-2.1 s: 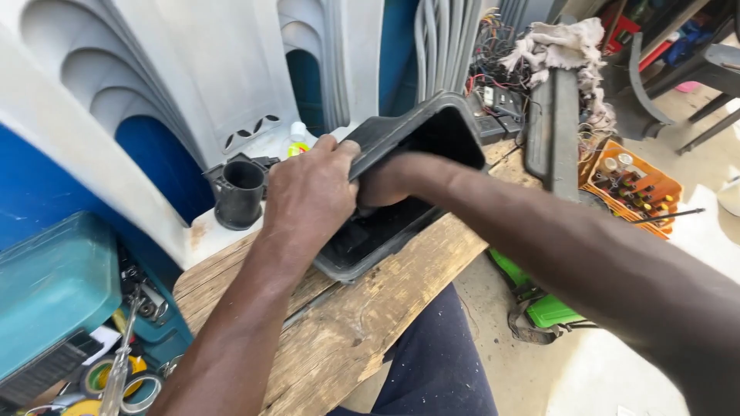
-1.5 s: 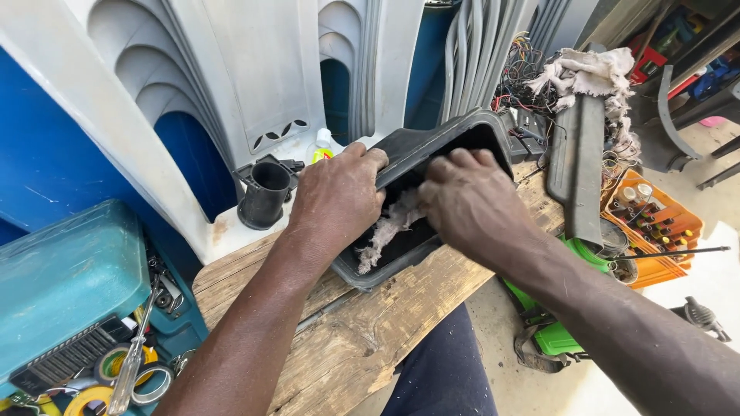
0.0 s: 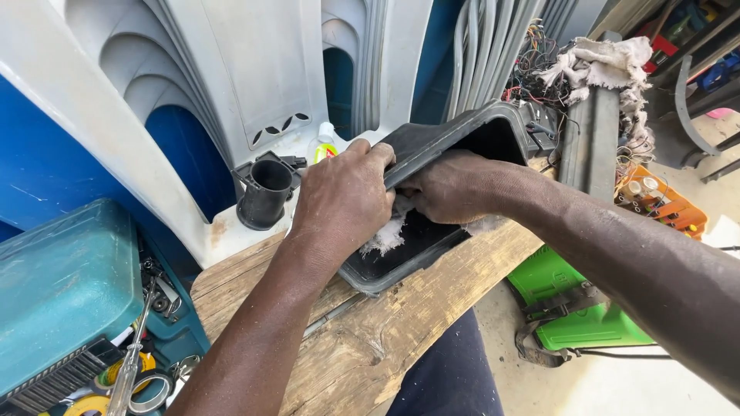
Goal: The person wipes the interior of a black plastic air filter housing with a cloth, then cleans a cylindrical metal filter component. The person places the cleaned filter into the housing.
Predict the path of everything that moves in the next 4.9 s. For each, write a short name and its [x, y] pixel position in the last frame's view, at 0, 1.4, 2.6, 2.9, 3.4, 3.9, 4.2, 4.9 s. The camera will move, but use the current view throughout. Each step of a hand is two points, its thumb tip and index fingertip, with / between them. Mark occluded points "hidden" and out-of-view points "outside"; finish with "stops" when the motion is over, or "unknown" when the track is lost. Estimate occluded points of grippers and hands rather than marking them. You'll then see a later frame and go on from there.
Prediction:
small frayed pale cloth: [388, 231] [472, 200] [418, 202] [414, 203] [408, 205] [409, 209] hidden hidden
right hand: [403, 200]/[409, 202] [390, 212]/[392, 204] [413, 240]/[419, 217] [346, 224]/[380, 207] [383, 279]/[413, 223] [393, 298]/[410, 220] [368, 244]/[400, 206] [377, 212]/[417, 179]

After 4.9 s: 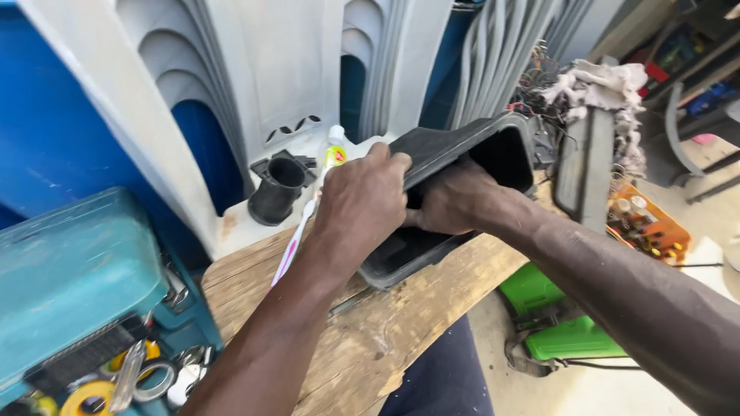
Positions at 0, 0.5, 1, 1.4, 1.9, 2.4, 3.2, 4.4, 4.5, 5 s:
black plastic air filter housing: [442, 191] [458, 207] [451, 204] [453, 206] [444, 201] [441, 205] [447, 201] [444, 192] [439, 198] [443, 192]
small frayed pale cloth: hidden hidden [435, 218] [441, 214] [448, 210] [519, 157] [446, 226] [460, 211] [453, 215] [437, 215]
left hand: [397, 194]/[404, 169] [418, 212]/[416, 191] [403, 214]/[410, 180] [404, 206]/[417, 170] [402, 202]/[412, 169] [406, 200]/[413, 168] [407, 201]/[412, 172] [395, 188]/[405, 167] stops
right hand: [380, 220]/[419, 189] [373, 258]/[405, 207] [407, 245]/[459, 199] [413, 223]/[449, 194] [475, 221]/[489, 212] [480, 216]/[480, 214] [453, 209]/[464, 205] [427, 179]/[437, 186] [431, 169]/[441, 175] [457, 226]/[465, 211]

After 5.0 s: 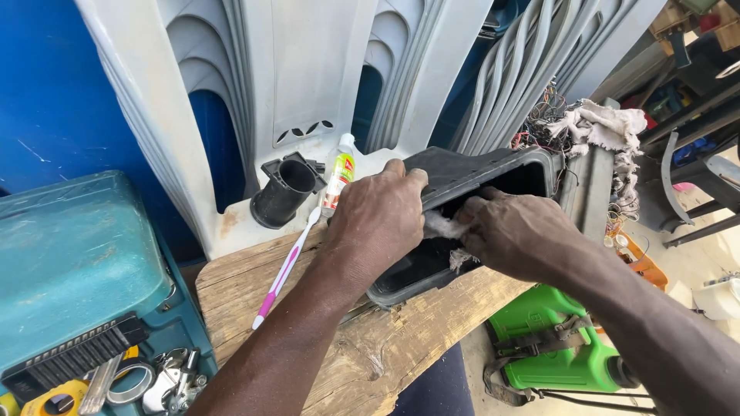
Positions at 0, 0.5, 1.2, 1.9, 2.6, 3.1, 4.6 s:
black plastic air filter housing: [458, 210] [458, 216] [454, 215] [446, 210] [457, 213] [470, 211] [483, 204]
small frayed pale cloth: [446, 232] [443, 228] [489, 257] [421, 228] [425, 266] [428, 302] [402, 237]
left hand: [411, 205]/[418, 183] [408, 203]/[418, 187] [408, 207]/[416, 188] [438, 224]/[444, 203] [414, 211]/[426, 176] [424, 213]/[430, 179] [485, 172]/[438, 169]
right hand: [466, 245]/[474, 231] [440, 215]/[442, 213] [497, 261]/[510, 259] [420, 202]/[435, 200] [504, 244]/[487, 217] [413, 299]/[409, 293] [413, 207]/[413, 223]

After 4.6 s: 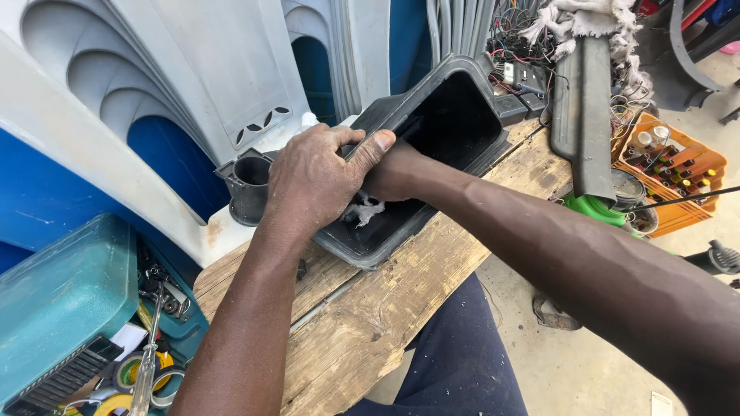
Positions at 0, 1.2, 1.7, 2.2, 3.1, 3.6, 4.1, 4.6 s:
black plastic air filter housing: [410, 156] [408, 161] [404, 163] [404, 157] [397, 165] stops
small frayed pale cloth: [365, 209] [373, 234] [409, 218] [382, 233] [367, 225] [365, 219] stops
left hand: [388, 125]/[362, 133] [392, 147]/[366, 146] [390, 137]/[363, 140] [390, 138]/[367, 144] [379, 134]/[359, 141] [377, 136]/[359, 144] [383, 141]/[360, 144] [383, 142]/[359, 147]
right hand: [366, 176]/[375, 191] [382, 216]/[390, 206] [404, 193]/[422, 194] [398, 176]/[397, 184] [386, 180]/[395, 176] [366, 180]/[391, 183] [371, 201]/[384, 205] [359, 190]/[369, 192]

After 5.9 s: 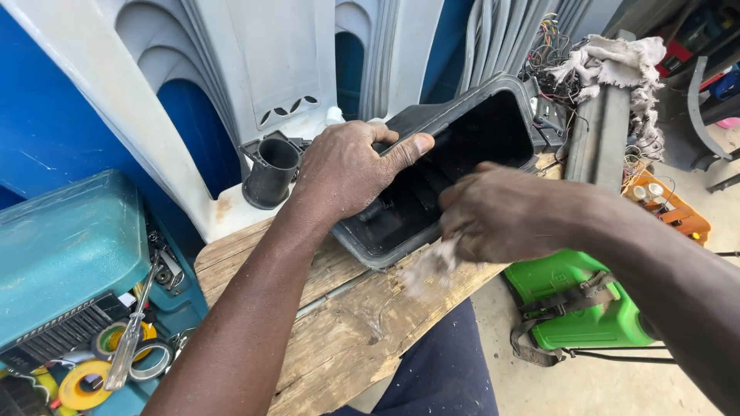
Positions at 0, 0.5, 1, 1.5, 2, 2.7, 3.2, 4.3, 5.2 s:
black plastic air filter housing: [430, 166] [428, 168] [431, 164] [426, 172] [425, 164] [423, 161] [419, 165] [433, 169] [456, 169]
small frayed pale cloth: [431, 266] [380, 214] [377, 220] [421, 211] [389, 191] [391, 208] [389, 213] [358, 263] [351, 230]
left hand: [430, 134]/[397, 142] [421, 138]/[391, 141] [425, 140]/[392, 142] [420, 151]/[391, 145] [412, 132]/[384, 138] [416, 137]/[383, 137] [411, 139]/[382, 141] [427, 167]/[389, 146] [428, 148]/[407, 145]
right hand: [459, 251]/[450, 253] [386, 185]/[394, 188] [384, 198]/[392, 208] [426, 215]/[408, 211] [404, 186]/[408, 187] [377, 187]/[385, 182] [370, 182]/[394, 193] [369, 223]/[375, 240] [363, 240]/[362, 244]

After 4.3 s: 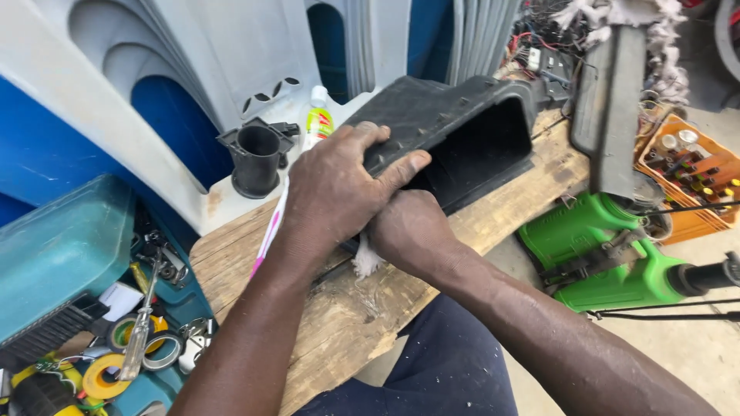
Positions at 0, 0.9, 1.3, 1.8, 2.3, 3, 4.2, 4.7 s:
black plastic air filter housing: [435, 157] [457, 156] [456, 154] [461, 156] [462, 159] [436, 164] stops
small frayed pale cloth: [368, 257] [357, 224] [364, 237] [359, 227] [353, 216] [431, 260] [424, 289] [412, 251]
left hand: [427, 156]/[388, 133] [425, 137]/[407, 132] [401, 119]/[401, 132] [402, 129]/[405, 141] [396, 135]/[404, 136] [399, 239]/[401, 211] [424, 281]/[421, 279] [401, 224]/[407, 233]
right hand: [376, 215]/[385, 232] [370, 233]/[370, 238] [382, 254]/[371, 242] [372, 203]/[369, 208] [366, 220]/[359, 224] [448, 245]/[436, 264] [451, 272]/[439, 264] [445, 224]/[446, 201]

